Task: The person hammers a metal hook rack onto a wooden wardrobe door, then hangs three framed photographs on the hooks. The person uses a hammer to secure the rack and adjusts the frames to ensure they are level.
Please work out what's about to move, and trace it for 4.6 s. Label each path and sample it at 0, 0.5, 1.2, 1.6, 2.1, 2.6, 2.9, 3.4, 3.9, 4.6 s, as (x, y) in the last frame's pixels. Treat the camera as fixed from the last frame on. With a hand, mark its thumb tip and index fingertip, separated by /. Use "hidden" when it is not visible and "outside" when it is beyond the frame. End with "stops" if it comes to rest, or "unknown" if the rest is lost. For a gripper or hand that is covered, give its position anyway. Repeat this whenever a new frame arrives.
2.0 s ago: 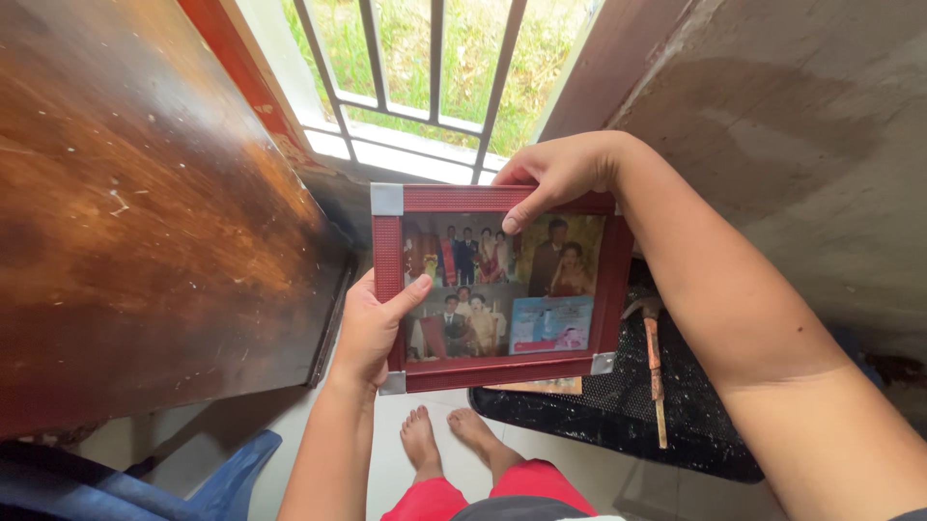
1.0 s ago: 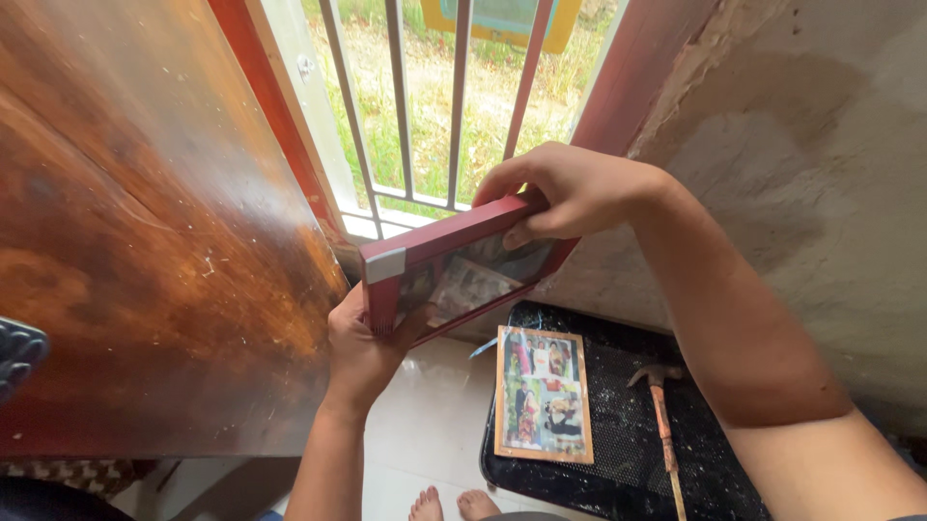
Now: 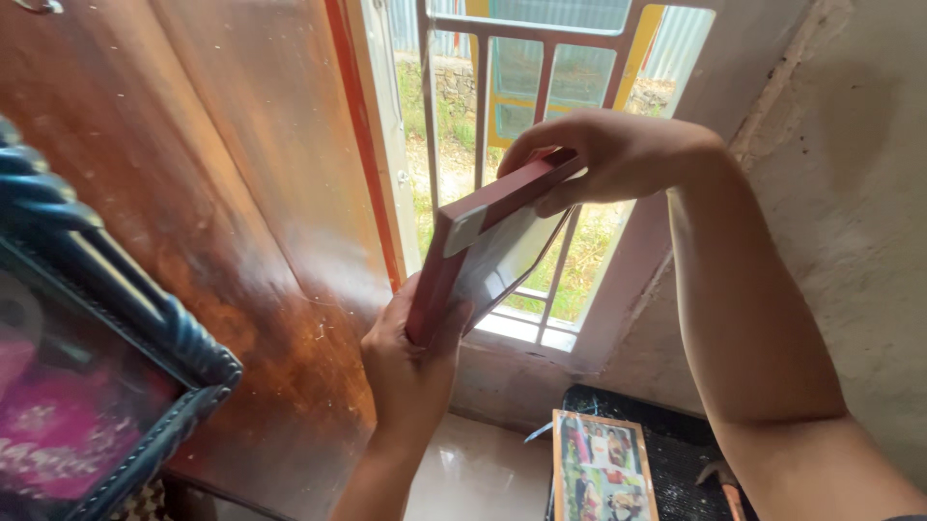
red picture frame: (492, 249) (448, 208) (405, 121) (401, 124) (340, 54) (289, 17) (278, 16) (273, 25) (277, 34) (279, 38)
left hand: (465, 304)/(437, 271) (428, 274)/(393, 239) (367, 214)/(326, 175) (371, 211)/(333, 171) (326, 116)/(288, 93) (277, 91)/(263, 92) (266, 83)/(248, 83) (259, 77)/(236, 73) (261, 88)/(235, 81) (269, 113)/(194, 88)
right hand: (542, 214)/(503, 180) (500, 184)/(465, 147) (433, 93)/(384, 39) (440, 88)/(395, 56) (378, 26)/outside outside outside outside outside (305, 6)/outside

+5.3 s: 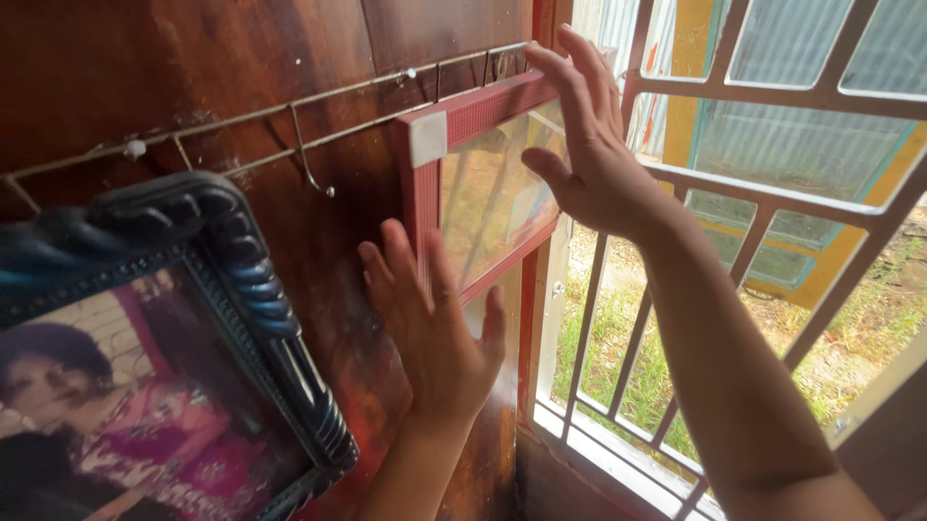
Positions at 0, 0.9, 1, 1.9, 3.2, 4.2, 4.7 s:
red picture frame: (490, 188) (509, 173) (512, 173) (509, 184) (504, 176) (521, 180) (521, 180)
ornate dark blue picture frame: (123, 391) (123, 391) (123, 391) (123, 391) (123, 391) (123, 391) (174, 371)
left hand: (495, 286)/(435, 232) (490, 266)/(488, 189) (485, 263)/(485, 184) (462, 200)/(466, 120) (448, 287)/(427, 223) outside outside
right hand: (523, 157)/(538, 57) (519, 179)/(564, 137) (533, 166)/(581, 119) (554, 68)/(596, 43) (578, 124)/(602, 106) (276, 373)/(292, 320) (257, 376)/(284, 319)

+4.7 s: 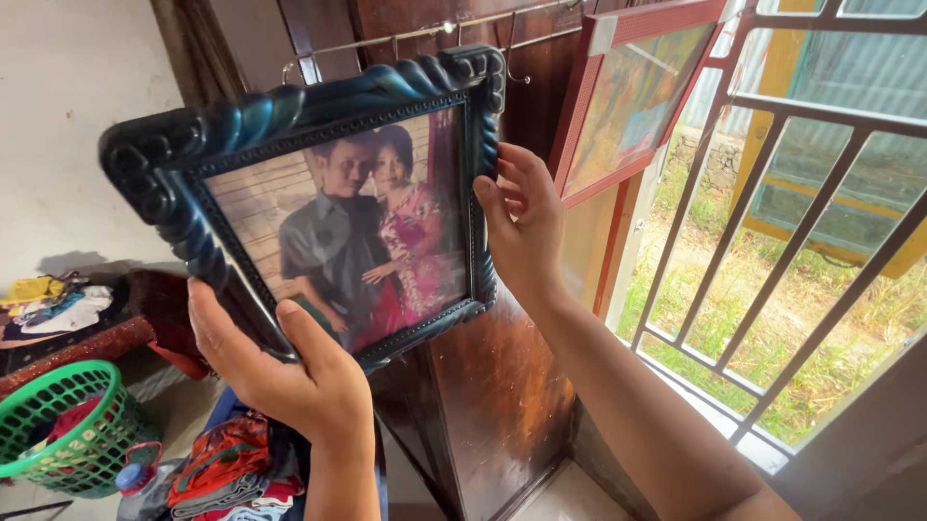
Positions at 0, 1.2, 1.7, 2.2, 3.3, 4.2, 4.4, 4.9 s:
ornate dark blue picture frame: (348, 232) (354, 244) (378, 225) (373, 227) (367, 224) (378, 217) (381, 233) (381, 233)
left hand: (281, 307)/(201, 293) (261, 313)/(189, 298) (266, 347)/(249, 331) (270, 357)/(247, 335) (295, 383)/(265, 358) (346, 433)/(273, 402) (433, 448)/(386, 378) (618, 498)/(599, 413)
right hand: (479, 179)/(495, 148) (383, 164)/(401, 89) (469, 212)/(475, 192) (470, 227)/(472, 207) (463, 299)/(472, 303) (490, 305)/(491, 310) (526, 317)/(527, 323) (694, 422)/(686, 416)

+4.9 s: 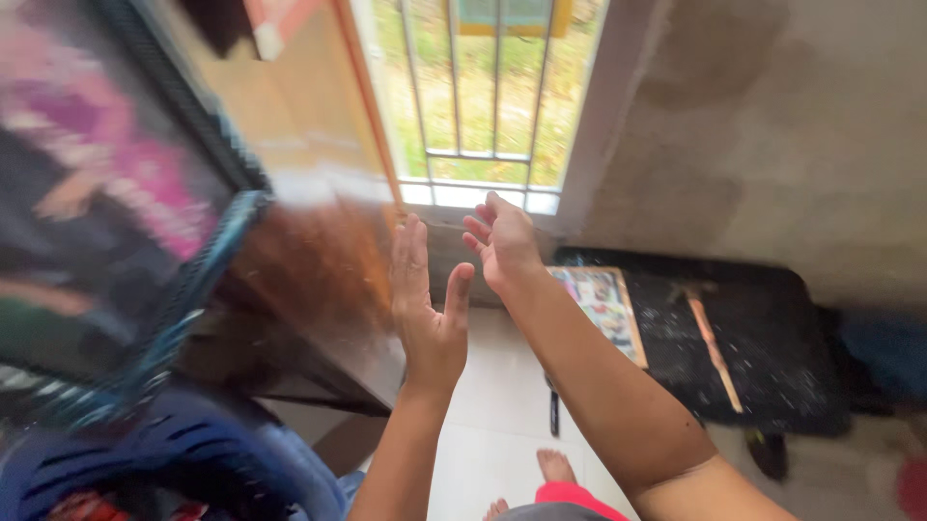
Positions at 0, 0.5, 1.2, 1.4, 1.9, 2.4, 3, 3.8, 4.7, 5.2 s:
wooden photo frame with blue string: (598, 311) (598, 311) (598, 311) (598, 311) (590, 304) (590, 305) (591, 315) (597, 273) (539, 213) (428, 184)
left hand: (469, 267)/(422, 222) (585, 247)/(561, 221) (590, 278)/(587, 280) (574, 292)/(572, 298) (571, 318)/(550, 321) (565, 321)/(548, 320) (558, 321)/(560, 328) (541, 299)/(544, 299) (477, 268)/(482, 264) (383, 266)/(382, 259)
right hand: (493, 196)/(486, 198) (615, 221)/(610, 225) (653, 274)/(650, 277) (648, 289)/(645, 292) (635, 320)/(631, 324) (630, 319)/(627, 325) (639, 322)/(635, 325) (609, 180)/(602, 188) (532, 94)/(531, 98) (390, 14)/(396, 17)

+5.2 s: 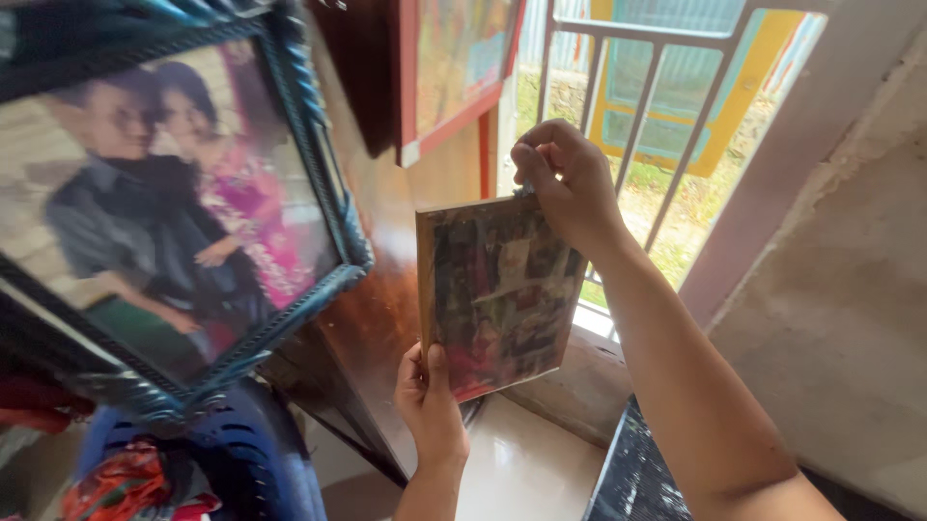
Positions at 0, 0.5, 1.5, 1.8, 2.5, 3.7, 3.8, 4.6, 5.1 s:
wooden photo frame with blue string: (501, 297) (417, 244) (377, 199) (377, 201) (376, 205) (376, 201) (377, 202) (378, 194) (376, 187)
left hand: (436, 351)/(440, 343) (367, 316)/(372, 309) (339, 275)/(344, 271) (339, 274)/(344, 270) (341, 277)/(344, 271) (352, 301)/(325, 322) (361, 296)/(324, 312) (399, 217)/(368, 131) (431, 199)/(412, 110)
right hand: (517, 152)/(522, 154) (422, 62)/(421, 66) (328, 11)/(331, 4) (329, 16)/(338, 6) (339, 33)/(344, 19) (422, 122)/(437, 105) (423, 122)/(438, 103) (429, 110)/(441, 90) (476, 105)/(464, 96)

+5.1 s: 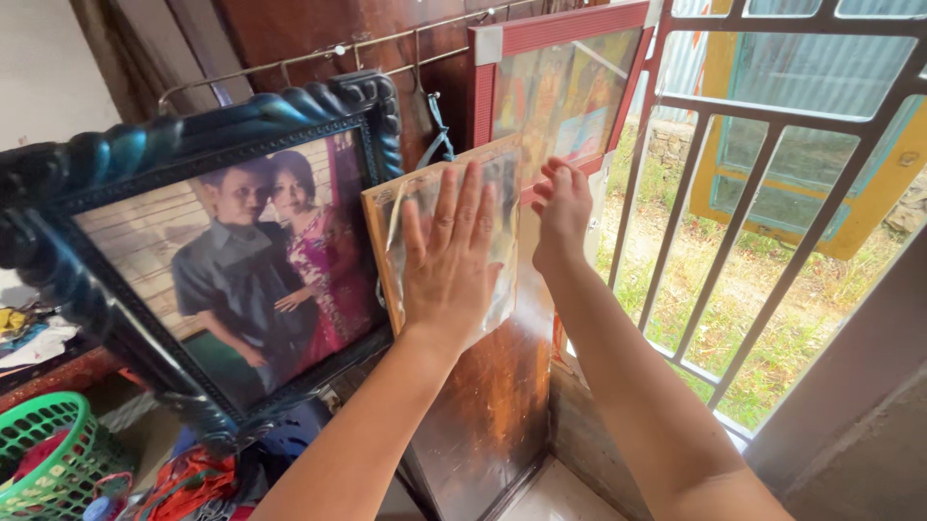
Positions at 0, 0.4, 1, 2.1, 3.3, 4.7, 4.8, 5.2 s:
wooden photo frame with blue string: (446, 249) (449, 248) (434, 249) (439, 245) (447, 254) (430, 265) (430, 265) (437, 265)
left hand: (498, 266)/(489, 182) (545, 237)/(561, 162) (523, 236)/(528, 173) (535, 223)/(542, 191) (409, 342)/(386, 317) (294, 396)/(288, 343) (308, 355)/(326, 304) (343, 332)/(371, 289)
right hand: (563, 172)/(552, 161) (581, 178)/(562, 179) (577, 172)/(565, 174) (522, 249)/(524, 243) (509, 268)/(517, 240) (381, 346)/(391, 314) (396, 343)/(404, 314) (410, 346)/(410, 314)

